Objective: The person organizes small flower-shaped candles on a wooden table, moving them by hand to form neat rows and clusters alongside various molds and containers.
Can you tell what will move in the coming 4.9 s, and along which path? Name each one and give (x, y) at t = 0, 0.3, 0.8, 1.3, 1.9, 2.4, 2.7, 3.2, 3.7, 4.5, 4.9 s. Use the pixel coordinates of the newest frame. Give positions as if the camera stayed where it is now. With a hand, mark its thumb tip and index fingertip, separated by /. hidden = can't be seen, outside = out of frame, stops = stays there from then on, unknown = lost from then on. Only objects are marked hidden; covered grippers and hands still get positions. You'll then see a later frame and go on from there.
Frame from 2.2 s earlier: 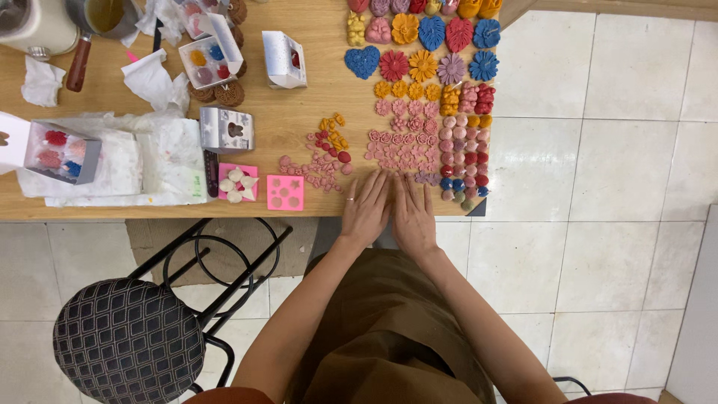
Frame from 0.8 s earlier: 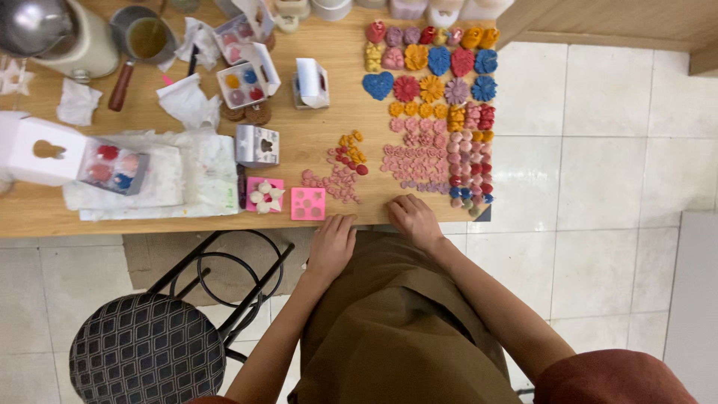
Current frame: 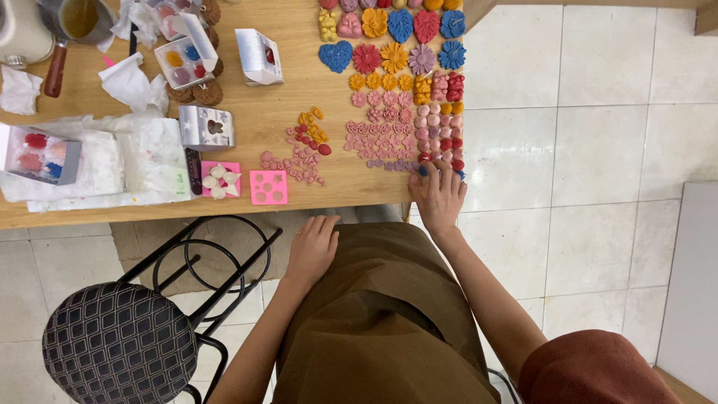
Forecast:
left hand: (336, 233)/(336, 218) (324, 236)/(322, 222) (299, 237)/(295, 228) (323, 221)/(321, 209) (387, 183)/(387, 175) (394, 178)/(389, 172) (382, 181)/(375, 164) (309, 216)/(303, 206) (301, 209)/(294, 200) (270, 161)/(262, 147) (265, 156)/(265, 149)
right hand: (413, 176)/(425, 161) (375, 185)/(373, 169) (309, 161)/(296, 148) (339, 183)/(334, 173) (392, 179)/(400, 167) (403, 173)/(415, 159) (387, 175)/(398, 156) (299, 159)/(297, 152) (299, 154)/(296, 146) (364, 185)/(366, 181) (388, 172)/(393, 162)

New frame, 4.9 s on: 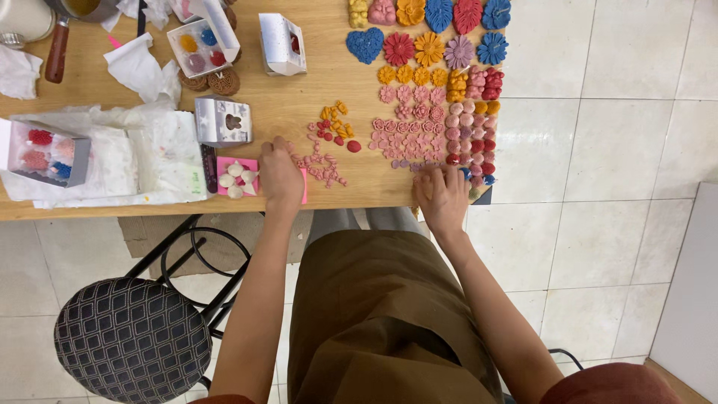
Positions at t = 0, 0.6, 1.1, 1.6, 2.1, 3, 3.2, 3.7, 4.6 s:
small oval pink candle: (287, 146) (285, 145) (285, 145) (285, 145) (285, 145) (285, 145) (285, 145) (278, 134) hidden
left hand: (286, 155)/(286, 147) (264, 160)/(258, 148) (251, 205)/(245, 197) (271, 206)/(264, 194) (380, 192)/(377, 184) (402, 187)/(403, 166) (387, 200)/(384, 180) (339, 242)/(334, 224) (387, 208)/(383, 192)
right hand: (418, 180)/(426, 171) (351, 174)/(348, 163) (289, 167)/(292, 160) (286, 165)/(289, 161) (407, 188)/(414, 181) (412, 187)/(416, 177) (388, 179)/(386, 163) (284, 153)/(275, 137) (400, 191)/(395, 170)

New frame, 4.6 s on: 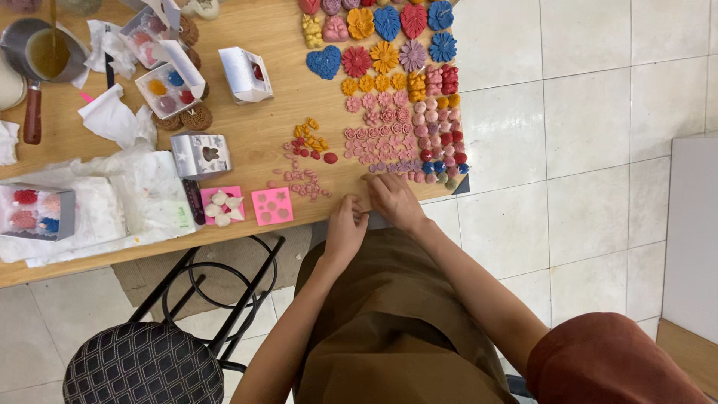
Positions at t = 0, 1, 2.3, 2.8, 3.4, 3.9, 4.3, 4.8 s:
left hand: (366, 214)/(360, 199) (340, 220)/(328, 211) (268, 174)/(258, 164) (266, 175)/(265, 171) (315, 182)/(310, 170) (342, 199)/(342, 180) (341, 194)/(339, 185) (343, 184)/(341, 183)
right hand: (374, 196)/(365, 176) (345, 195)/(342, 175) (277, 174)/(272, 158) (281, 171)/(277, 166) (344, 174)/(343, 157) (353, 185)/(354, 177) (356, 189)/(355, 178) (381, 188)/(387, 176)

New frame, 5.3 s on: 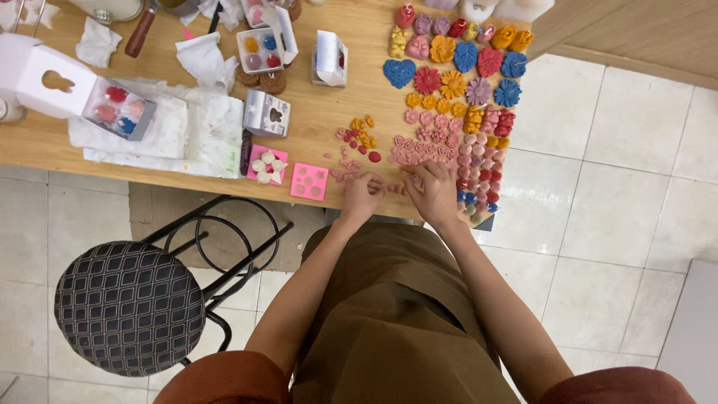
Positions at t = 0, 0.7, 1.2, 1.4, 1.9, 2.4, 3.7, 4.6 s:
left hand: (383, 189)/(382, 183) (345, 224)/(341, 218) (347, 225)/(344, 217) (345, 222)/(342, 216) (334, 176)/(331, 169) (346, 133)/(341, 127) (346, 142)/(347, 132) (378, 176)/(378, 169)
right hand: (405, 179)/(406, 169) (340, 180)/(339, 164) (329, 151)/(331, 147) (334, 150)/(332, 145) (344, 145)/(343, 133) (387, 174)/(389, 168) (381, 110)/(386, 106) (459, 205)/(465, 196)

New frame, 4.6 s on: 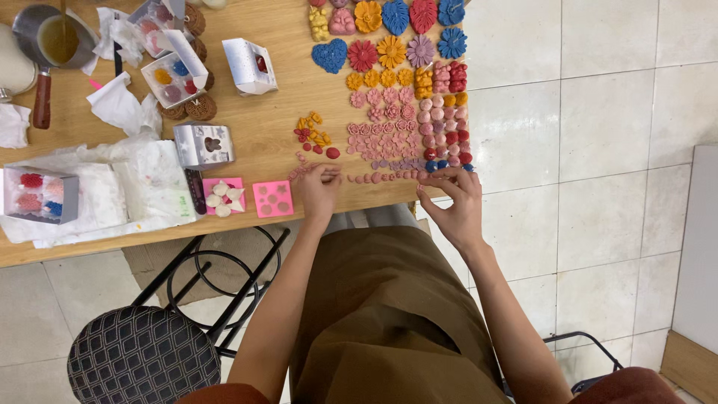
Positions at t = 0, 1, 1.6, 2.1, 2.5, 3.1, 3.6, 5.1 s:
large round red candle: (332, 153) (332, 153) (332, 153) (324, 148) (348, 156) (420, 191) hidden (415, 190)
left hand: (339, 177)/(337, 169) (346, 186)/(344, 174) (323, 237)/(314, 216) (312, 216)/(298, 192) (325, 226)/(312, 206) (407, 208)/(415, 210) (351, 193)/(348, 188) (389, 206)/(401, 190)
right hand: (421, 193)/(424, 182) (383, 197)/(383, 187) (334, 185)/(334, 175) (323, 153)/(324, 146) (345, 162)/(348, 147) (417, 192)/(428, 186) (377, 178)/(380, 168) (444, 213)/(450, 201)

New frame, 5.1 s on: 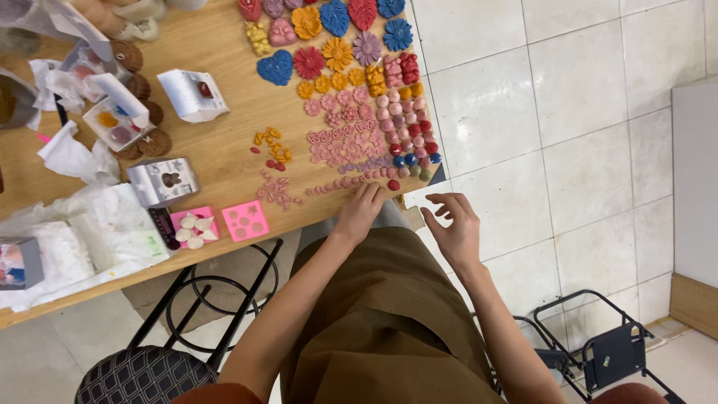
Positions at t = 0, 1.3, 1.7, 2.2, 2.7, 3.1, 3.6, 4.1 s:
left hand: (373, 206)/(382, 189) (362, 200)/(357, 186) (268, 173)/(266, 159) (273, 172)/(269, 159) (326, 201)/(321, 200) (336, 211)/(332, 210) (335, 214)/(331, 211) (343, 213)/(339, 210)
right hand: (424, 210)/(429, 197) (383, 206)/(384, 200) (283, 171)/(280, 163) (285, 173)/(281, 165) (358, 198)/(358, 187) (337, 182)/(336, 173) (336, 180)/(333, 173) (328, 177)/(324, 168)

